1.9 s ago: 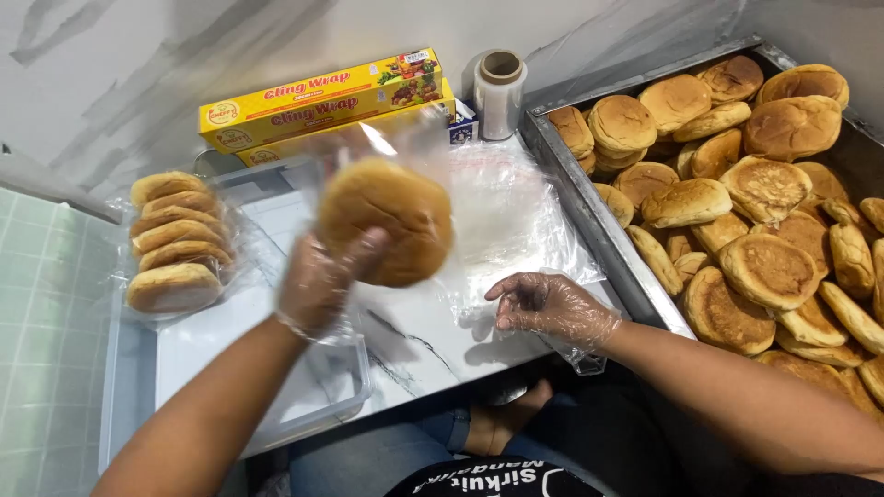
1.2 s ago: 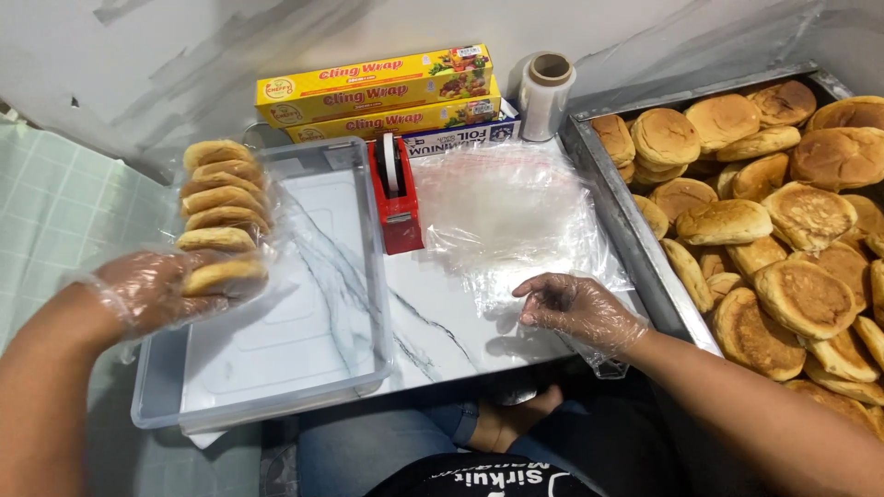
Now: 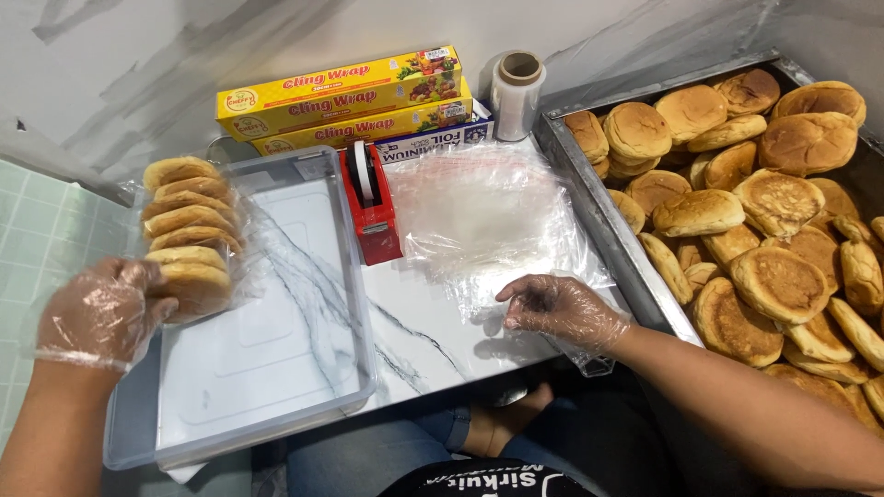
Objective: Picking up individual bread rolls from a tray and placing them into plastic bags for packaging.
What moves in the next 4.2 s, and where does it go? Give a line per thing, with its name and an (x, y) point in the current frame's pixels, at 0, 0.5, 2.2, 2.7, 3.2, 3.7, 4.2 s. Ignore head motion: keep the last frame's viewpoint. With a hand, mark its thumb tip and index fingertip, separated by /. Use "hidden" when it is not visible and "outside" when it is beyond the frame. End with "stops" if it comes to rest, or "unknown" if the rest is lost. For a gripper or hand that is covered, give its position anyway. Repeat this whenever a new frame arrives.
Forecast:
left hand: (175, 304)/(156, 284) (188, 302)/(174, 282) (297, 307)/(293, 313) (461, 319)/(455, 312) (450, 339)/(448, 325) (454, 334)/(440, 330) (453, 334)/(439, 333)
right hand: (509, 322)/(499, 301) (506, 322)/(498, 297) (507, 320)/(499, 300) (504, 320)/(499, 297) (504, 324)/(498, 303) (503, 331)/(497, 311) (509, 340)/(500, 320)

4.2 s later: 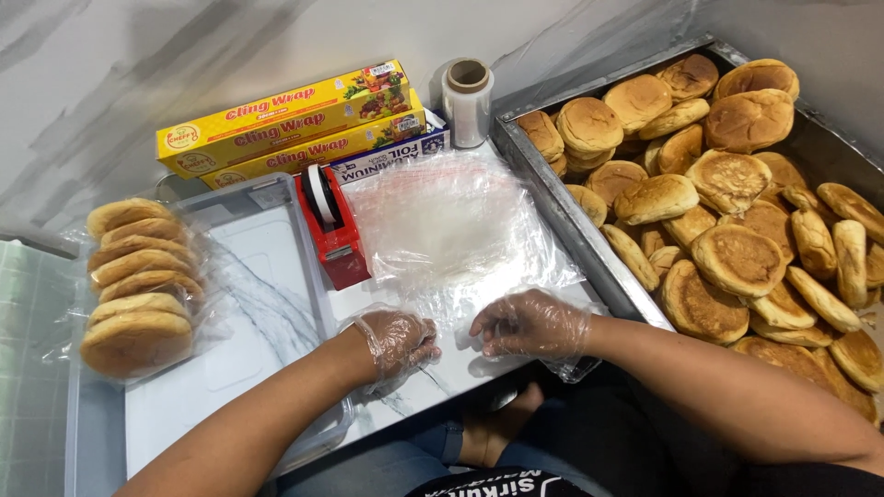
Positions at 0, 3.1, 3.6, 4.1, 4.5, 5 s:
squarish golden bread roll: (849, 262) hidden hidden (849, 242) (833, 208) (756, 185)
left hand: (432, 350)/(419, 351) (425, 358)/(414, 356) (427, 355)/(414, 357) (430, 356)/(410, 357) (429, 357)/(410, 357) (415, 359)/(409, 363)

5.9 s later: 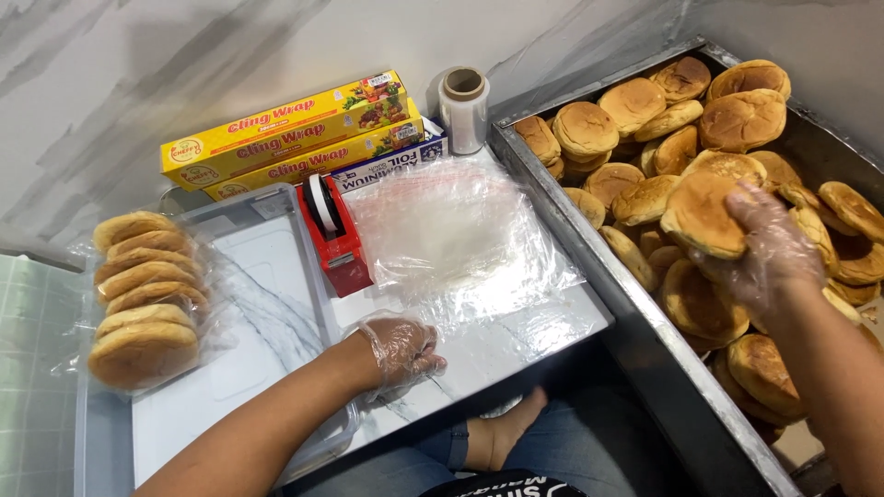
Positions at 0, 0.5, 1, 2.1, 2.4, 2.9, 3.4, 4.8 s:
squarish golden bread roll: (709, 215) (517, 295) (470, 337) (469, 340) (467, 336) (466, 319) (462, 330) (463, 332)
left hand: (444, 362)/(420, 359) (466, 337)/(459, 335) (461, 330)/(452, 323) (459, 338)/(454, 321) (456, 328)/(455, 315) (455, 328)/(450, 306) (454, 325)/(450, 320) (453, 324)/(451, 316)
right hand: (738, 196)/(739, 183) (515, 299)/(538, 261) (473, 344)/(466, 307) (477, 342)/(471, 304) (479, 337)/(473, 298) (482, 336)/(477, 289) (481, 331)/(474, 297) (480, 325)/(471, 301)

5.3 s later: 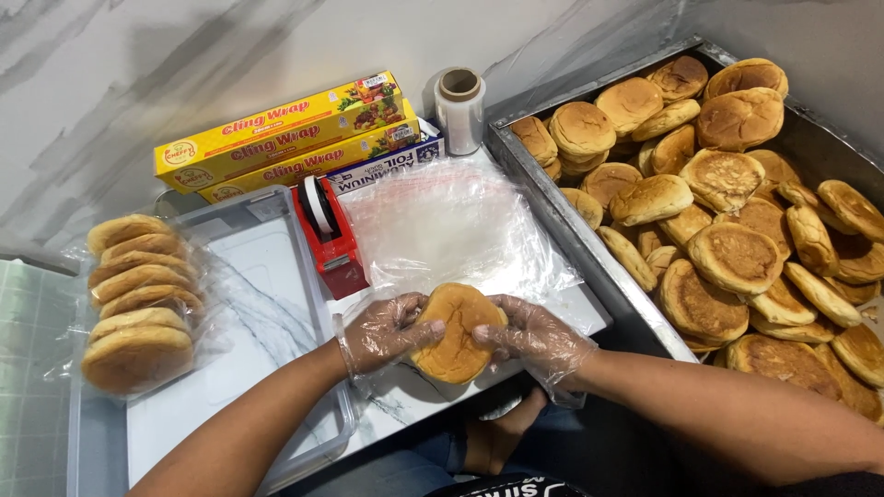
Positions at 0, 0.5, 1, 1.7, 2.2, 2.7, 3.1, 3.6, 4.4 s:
squarish golden bread roll: (456, 333) (459, 341) (460, 351) (449, 338) (446, 337) (448, 335) (452, 333) (453, 353) (449, 331)
left hand: (445, 325)/(446, 314) (445, 335)/(450, 305) (445, 344)/(449, 314) (436, 325)/(436, 313) (435, 325)/(434, 308) (436, 322)/(433, 305) (436, 321)/(438, 297) (438, 322)/(438, 306) (414, 315)/(418, 294)
right hand: (475, 331)/(467, 310) (464, 343)/(451, 312) (467, 347)/(457, 312) (709, 134)/(660, 143) (880, 106)/(836, 113) (594, 114)/(576, 120) (461, 340)/(457, 306) (457, 348)/(444, 320) (452, 357)/(441, 309)

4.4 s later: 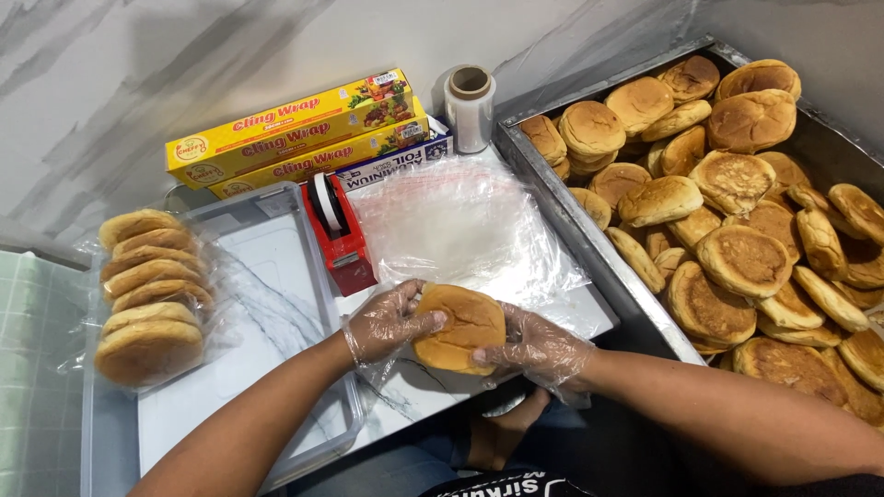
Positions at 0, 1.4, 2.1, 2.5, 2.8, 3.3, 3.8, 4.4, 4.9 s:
squarish golden bread roll: (459, 329) (453, 324) (419, 286) (293, 245) (181, 327) (390, 357) (553, 252) (654, 209) (649, 209)
empty clear plastic bag: hidden hidden hidden hidden hidden (456, 241) (456, 241) (477, 244) (473, 243)
left hand: (424, 313)/(428, 291) (453, 316)/(451, 300) (428, 293)/(423, 275) (297, 254)/(297, 227) (184, 341)/(190, 308) (390, 369)/(390, 324) (471, 260)/(463, 238) (430, 299)/(456, 257) (431, 273)/(432, 247)
right hand: (463, 355)/(452, 307) (478, 336)/(474, 290) (511, 271)/(495, 272) (520, 268)/(503, 266) (518, 272)/(503, 267) (505, 279)/(499, 263) (561, 250)/(563, 245) (665, 219)/(676, 200) (657, 218)/(666, 199)

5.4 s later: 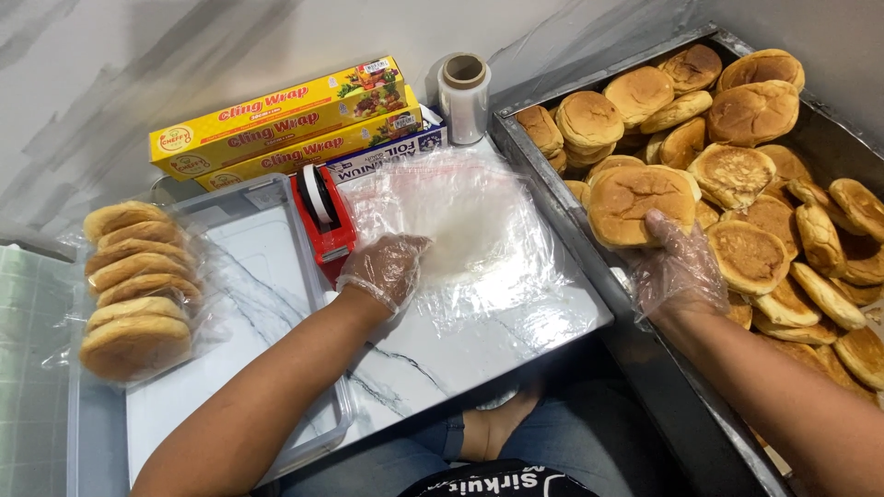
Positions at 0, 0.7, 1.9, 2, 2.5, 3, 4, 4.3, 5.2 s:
squarish golden bread roll: (639, 207) (548, 319) (520, 334) (528, 320) (527, 312) (526, 314) (523, 321) (524, 317) (516, 339)
empty clear plastic bag: (467, 243) (450, 309) (454, 319) (455, 321) (453, 312) (451, 308) (452, 314) (452, 311) (456, 325)
left hand: (411, 275)/(427, 240) (463, 304)/(470, 303) (450, 290)/(449, 291) (457, 298)/(454, 297) (429, 271)/(424, 266) (418, 262)/(417, 255) (436, 280)/(428, 256) (420, 267)/(417, 252) (441, 293)/(422, 287)
right hand: (649, 214)/(660, 190) (555, 282)/(537, 280) (514, 328)/(502, 298) (516, 301)/(502, 279) (521, 299)/(516, 282) (517, 306)/(514, 285) (506, 314)/(507, 287) (504, 309)/(507, 283) (498, 351)/(511, 325)

